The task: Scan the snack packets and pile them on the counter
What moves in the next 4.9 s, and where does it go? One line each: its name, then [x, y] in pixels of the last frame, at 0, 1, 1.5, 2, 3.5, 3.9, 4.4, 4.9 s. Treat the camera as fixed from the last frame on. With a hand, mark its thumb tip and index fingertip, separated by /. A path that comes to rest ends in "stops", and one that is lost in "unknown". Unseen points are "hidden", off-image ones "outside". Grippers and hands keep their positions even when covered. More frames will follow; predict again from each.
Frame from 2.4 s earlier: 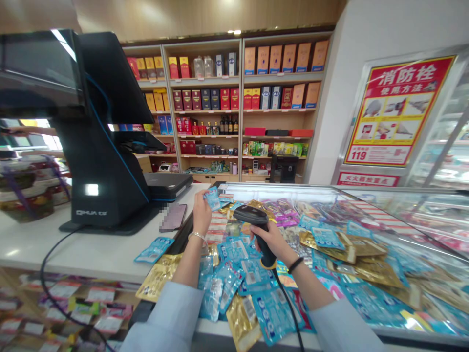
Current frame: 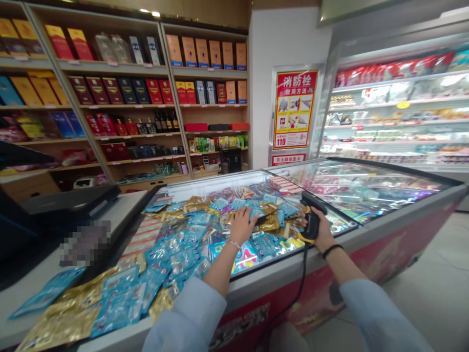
black barcode scanner: [312, 215] [261, 198] [200, 218] [199, 220] stops
gold snack packet: hidden hidden [171, 219] [169, 218] [154, 204] stops
left hand: [256, 216]/[253, 209] [180, 194]/[180, 187] [157, 221]/[160, 219] [164, 217]/[165, 221] [142, 211]/[142, 203] [141, 211]/[139, 203] stops
right hand: [310, 206]/[307, 211] [256, 189]/[254, 195] [190, 213]/[193, 217] stops

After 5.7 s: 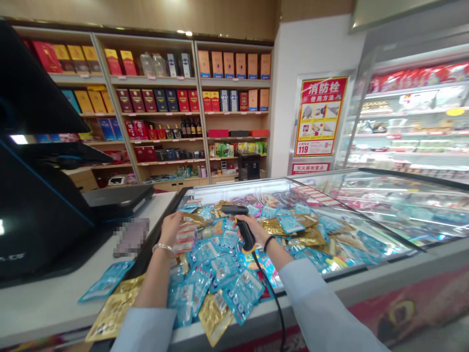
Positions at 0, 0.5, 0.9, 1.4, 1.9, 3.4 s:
black barcode scanner: [242, 223] [290, 213] [331, 219] [341, 222] [343, 223] [240, 215]
gold snack packet: [192, 218] [241, 200] [286, 224] [291, 226] [298, 229] [298, 229]
left hand: [184, 214]/[185, 216] [237, 193]/[239, 194] [277, 219]/[277, 218] [288, 234]/[278, 220] unknown
right hand: [236, 217]/[232, 221] [284, 201]/[280, 205] [329, 210]/[319, 212] [343, 216]/[333, 215] [347, 216]/[336, 215] [236, 208]/[234, 211]

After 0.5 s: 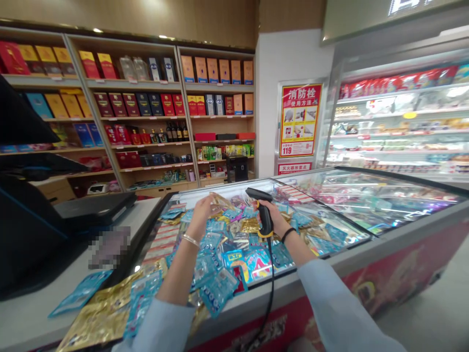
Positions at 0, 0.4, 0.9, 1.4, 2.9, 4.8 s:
black barcode scanner: [263, 210] [300, 214] [308, 216] [310, 216] [219, 215] [216, 228]
gold snack packet: [220, 201] [263, 221] [269, 222] [274, 225] stops
left hand: [215, 195]/[218, 196] [254, 217]/[255, 216] [265, 230]/[257, 217] unknown
right hand: [258, 200]/[255, 204] [298, 206]/[291, 208] [310, 210]/[302, 210] [312, 210]/[305, 210] [215, 209]/[213, 212] [212, 219]/[208, 223]

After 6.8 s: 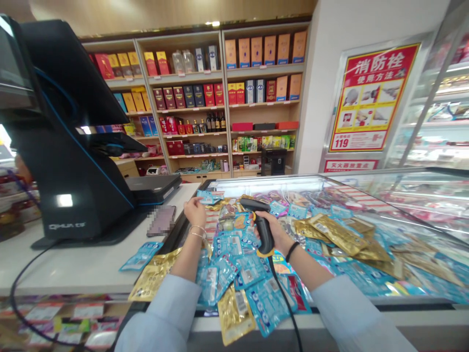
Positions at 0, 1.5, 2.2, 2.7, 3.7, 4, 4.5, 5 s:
black barcode scanner: [261, 222] [421, 246] [446, 247] [373, 217] [269, 202] [282, 200] [295, 198] [273, 202]
blue snack packet: [207, 198] [351, 230] stops
left hand: [197, 201]/[202, 197] [350, 248]/[334, 224] [358, 252]/[332, 217] [272, 187]/[260, 176] [253, 219]/[250, 210] [245, 216]/[242, 211] [217, 213]/[216, 216] [220, 215]/[210, 211]
right hand: [255, 211]/[252, 217] [422, 236]/[405, 233] [452, 243]/[432, 239] [373, 208]/[359, 210] [267, 194]/[267, 199] [281, 192]/[281, 198] [296, 192]/[295, 194] [268, 194]/[268, 199]

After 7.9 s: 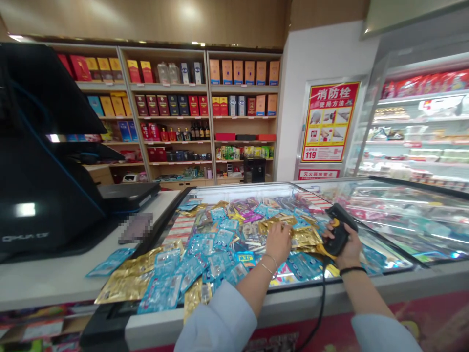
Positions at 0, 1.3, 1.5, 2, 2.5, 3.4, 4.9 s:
black barcode scanner: [339, 230] [233, 221] [233, 223] [234, 222] [235, 223] [234, 222] [230, 226]
gold snack packet: [282, 225] [297, 240] stops
gold snack packet: hidden [201, 217] [201, 217] [201, 213] [199, 217] hidden [187, 203]
left hand: [288, 235]/[292, 229] [191, 218]/[192, 217] [196, 222]/[198, 221] [199, 215]/[199, 220] [187, 222]/[188, 212] unknown
right hand: [342, 224]/[334, 223] [229, 213]/[229, 219] [228, 215]/[228, 222] [230, 215]/[229, 221] [231, 214]/[229, 222] [230, 214]/[228, 222] [223, 220]/[224, 226]

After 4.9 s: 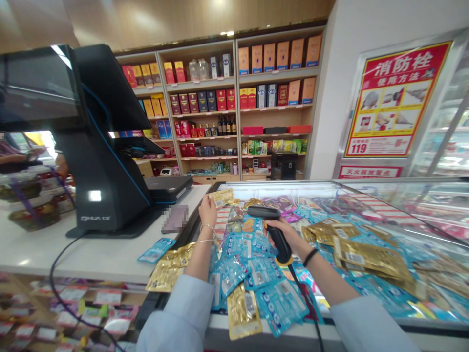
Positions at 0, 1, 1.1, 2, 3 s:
black barcode scanner: [273, 229] [421, 232] [443, 242] outside [418, 216]
gold snack packet: [222, 198] [330, 213] [352, 225] [366, 243] [360, 242]
left hand: [213, 198]/[215, 196] [302, 208]/[298, 196] [321, 219]/[319, 206] [372, 262]/[351, 232] [261, 180]/[250, 167]
right hand: [266, 221]/[266, 228] [421, 220]/[403, 222] [444, 229]/[427, 231] outside/[459, 253] [423, 205]/[401, 205]

